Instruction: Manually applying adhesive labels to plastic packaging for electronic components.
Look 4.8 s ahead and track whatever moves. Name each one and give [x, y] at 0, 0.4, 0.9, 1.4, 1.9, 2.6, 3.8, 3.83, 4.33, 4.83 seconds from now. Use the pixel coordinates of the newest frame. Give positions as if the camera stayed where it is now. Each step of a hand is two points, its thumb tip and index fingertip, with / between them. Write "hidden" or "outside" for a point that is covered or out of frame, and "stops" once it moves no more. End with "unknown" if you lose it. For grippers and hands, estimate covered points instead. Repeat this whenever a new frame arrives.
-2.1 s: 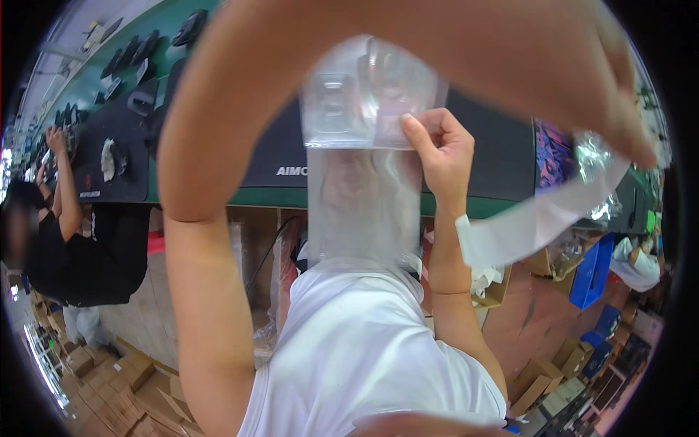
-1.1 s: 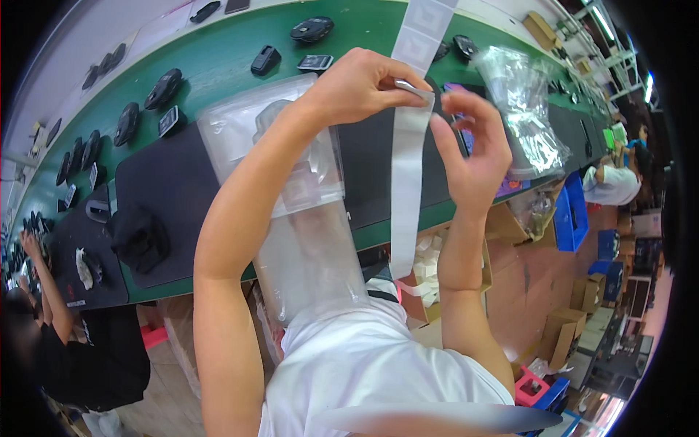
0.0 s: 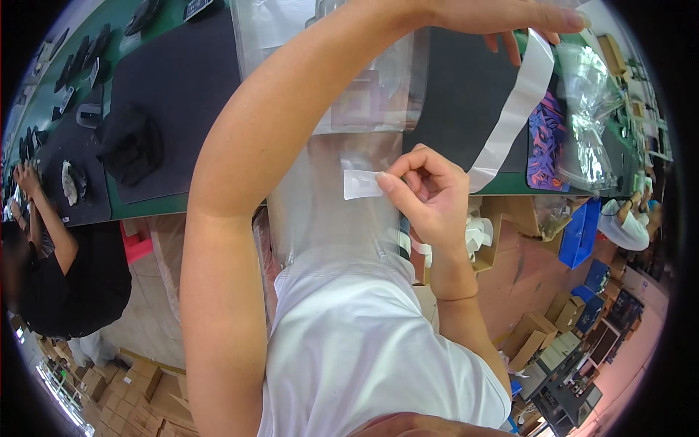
long white label backing strip: [537, 57] [535, 66] [549, 84] [500, 41] [487, 32] outside [506, 58] [506, 60] [447, 26] outside
square white adhesive label: [363, 184] [352, 188] [357, 182] [333, 170] [340, 171] hidden hidden hidden hidden hidden
clear plastic bag: [339, 202] [339, 202] [339, 202] [339, 202] [338, 209] [324, 93] [291, 61] [288, 62] [308, 57] [286, 58]
right hand: [379, 178]/[393, 179] [370, 184]/[380, 182] [373, 173]/[385, 159] [331, 273]/[316, 211] [339, 231]/[319, 228] [309, 141]/[369, 62] [277, 110]/[322, 82] [276, 108]/[322, 81] [312, 124]/[350, 89] [498, 90]/[533, 77]

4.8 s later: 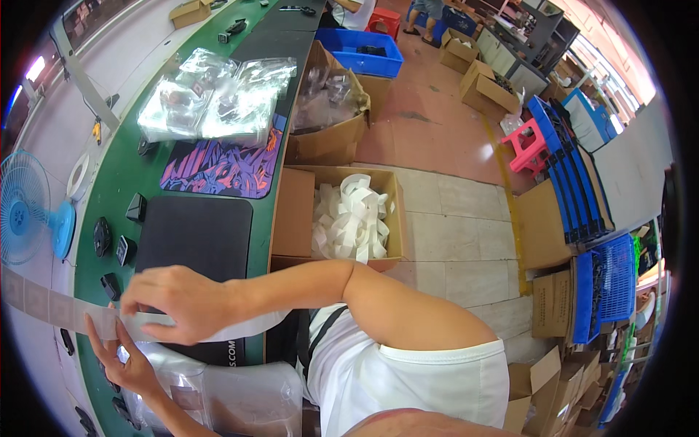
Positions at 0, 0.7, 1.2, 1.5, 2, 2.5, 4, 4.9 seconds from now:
long white label backing strip: [115, 323] [119, 331] [123, 339] [127, 334] [124, 314] [132, 319] [130, 317] [124, 315]
square white adhesive label: hidden hidden hidden [110, 325] [237, 409] [236, 392] [241, 386] [230, 397]
left hand: [114, 327]/[89, 312] [116, 333]/[108, 324] [115, 333]/[113, 329] [113, 332]/[109, 322] [117, 328]/[100, 310] [116, 318]/[103, 308] [116, 311]/[105, 301] [108, 311]/[100, 300]
right hand: [152, 330]/[136, 313] [125, 326]/[117, 307] [117, 333]/[117, 313] [120, 327]/[122, 310] [238, 402]/[236, 390] [234, 382]/[233, 373] [260, 380]/[228, 380] [249, 390]/[198, 385]

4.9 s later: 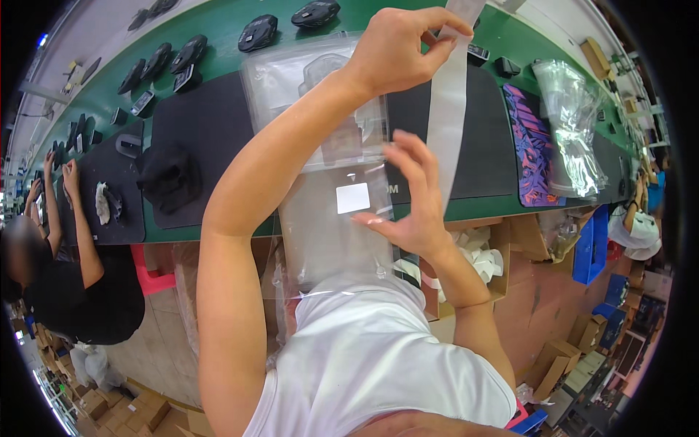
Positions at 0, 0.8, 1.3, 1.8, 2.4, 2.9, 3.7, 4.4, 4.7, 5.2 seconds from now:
long white label backing strip: [451, 66] [487, 42] [460, 75] [402, 22] [468, 57] [442, 118] [463, 100] [456, 138] [489, 148] [470, 135]
square white adhesive label: hidden hidden hidden hidden hidden hidden hidden [480, 120] [533, 133] [337, 237]
clear plastic bag: [339, 229] [324, 116] [299, 125] stops
left hand: [454, 44]/[467, 37] [504, 55]/[487, 26] [461, 45]/[490, 34] [413, 26]/outside [459, 85]/[462, 81] [450, 111]/[449, 109] [472, 91]/[489, 65] [478, 121]/[430, 109] [506, 120]/[463, 115] [510, 99]/[447, 96]
right hand: [358, 218]/[375, 158] [358, 145]/[367, 125] unknown

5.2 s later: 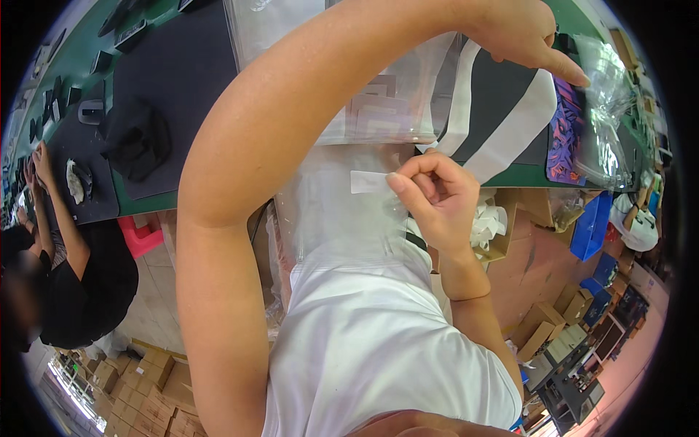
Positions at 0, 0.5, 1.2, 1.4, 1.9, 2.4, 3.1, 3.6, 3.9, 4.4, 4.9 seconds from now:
long white label backing strip: [537, 98] [539, 95] [532, 93] [534, 101] [528, 65] [578, 88] [584, 44] [556, 43] [525, 10] [501, 37] [528, 30]
square white adhesive label: [370, 182] [363, 182] [356, 172] [372, 168] [378, 161] hidden hidden hidden hidden hidden hidden
square white adhesive label: hidden hidden hidden hidden hidden hidden hidden hidden hidden [521, 14] [414, 204]
clear plastic bag: [349, 202] [349, 202] [349, 202] [349, 202] [349, 202] [369, 57] [371, 53] [356, 45] [330, 48] stops
left hand: [589, 81]/[515, 48] [587, 80]/[517, 46] [578, 93]/[515, 62] [580, 98]/[519, 67] [570, 50]/[511, 35] [616, 69]/[570, 59] unknown
right hand: [387, 177]/[397, 175] [382, 174]/[393, 172] [362, 252]/[361, 175] [381, 267]/[371, 190] [388, 199]/[392, 177] [405, 121]/[452, 63] [432, 81]/[434, 77] [459, 99]/[460, 74] [493, 194]/[493, 135] [549, 37]/[555, 32] [460, 190]/[481, 183]

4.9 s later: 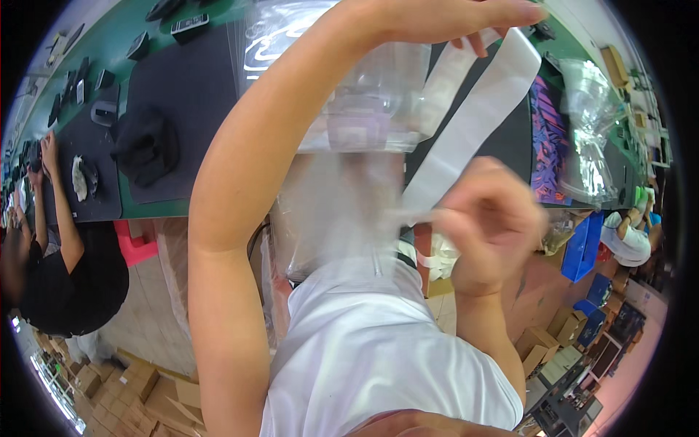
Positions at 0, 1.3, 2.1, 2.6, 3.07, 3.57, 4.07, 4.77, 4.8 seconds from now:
long white label backing strip: [513, 60] [515, 80] [531, 93] [534, 79] [530, 64] [535, 61] [454, 1] [530, 72] [532, 79]
square white adhesive label: [410, 216] [382, 187] [392, 180] [396, 177] [401, 172] hidden hidden hidden hidden
clear plastic bag: [341, 213] [341, 213] [341, 213] [341, 213] [341, 213] [386, 67] [362, 73] [348, 84] [348, 84]
left hand: [559, 11]/[502, 36] [539, 46]/[509, 34] [542, 64]/[515, 50] [543, 56]/[524, 55] [532, 34]/[518, 37] [562, 42]/[548, 35] [595, 168]/[588, 72] [527, 68]/[541, 54] [526, 72]/[540, 60]
right hand: [452, 203]/[471, 197] [398, 179]/[411, 180] [399, 212]/[402, 166] [406, 275]/[398, 182] [425, 204]/[425, 179] [415, 146]/[457, 76] [405, 133]/[427, 85] [473, 184]/[482, 141] [481, 177]/[491, 139]

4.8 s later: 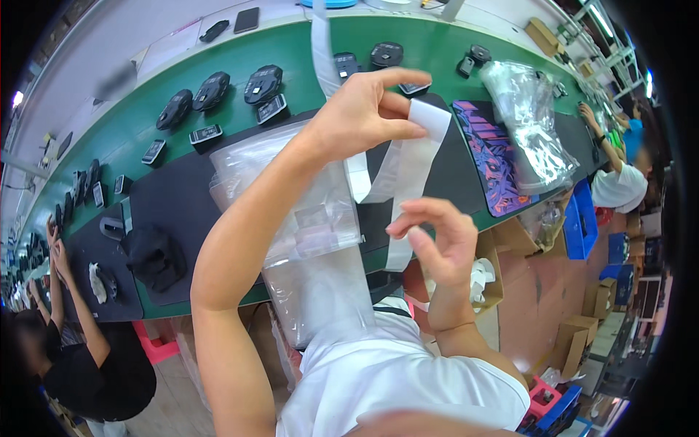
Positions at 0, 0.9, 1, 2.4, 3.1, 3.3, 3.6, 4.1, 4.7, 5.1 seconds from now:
long white label backing strip: [426, 129] [424, 173] [416, 174] [420, 175] [439, 173] [433, 159] [442, 131] [472, 226] [441, 226] [436, 125]
square white adhesive label: hidden [477, 211] [388, 272] [330, 271] [334, 270] [334, 270] hidden hidden hidden hidden
clear plastic bag: [320, 295] [320, 295] [320, 295] [320, 295] [320, 295] [325, 300] [310, 232] [303, 244] [284, 197] [276, 201]
left hand: [418, 128]/[430, 106] [450, 145]/[410, 148] [457, 124]/[412, 143] [456, 123]/[413, 135] [458, 115]/[405, 138] [457, 109]/[415, 123] [452, 88]/[432, 92] [434, 203]/[429, 172] [403, 294]/[441, 252] [420, 101]/[390, 60]
right hand: [406, 232]/[403, 200] [476, 217]/[484, 212] [419, 258]/[428, 253] [346, 269]/[349, 255] [393, 335]/[359, 300] [343, 287]/[350, 224] [334, 257]/[366, 175] [339, 222]/[347, 195] [321, 217]/[346, 222] [319, 234]/[333, 224]

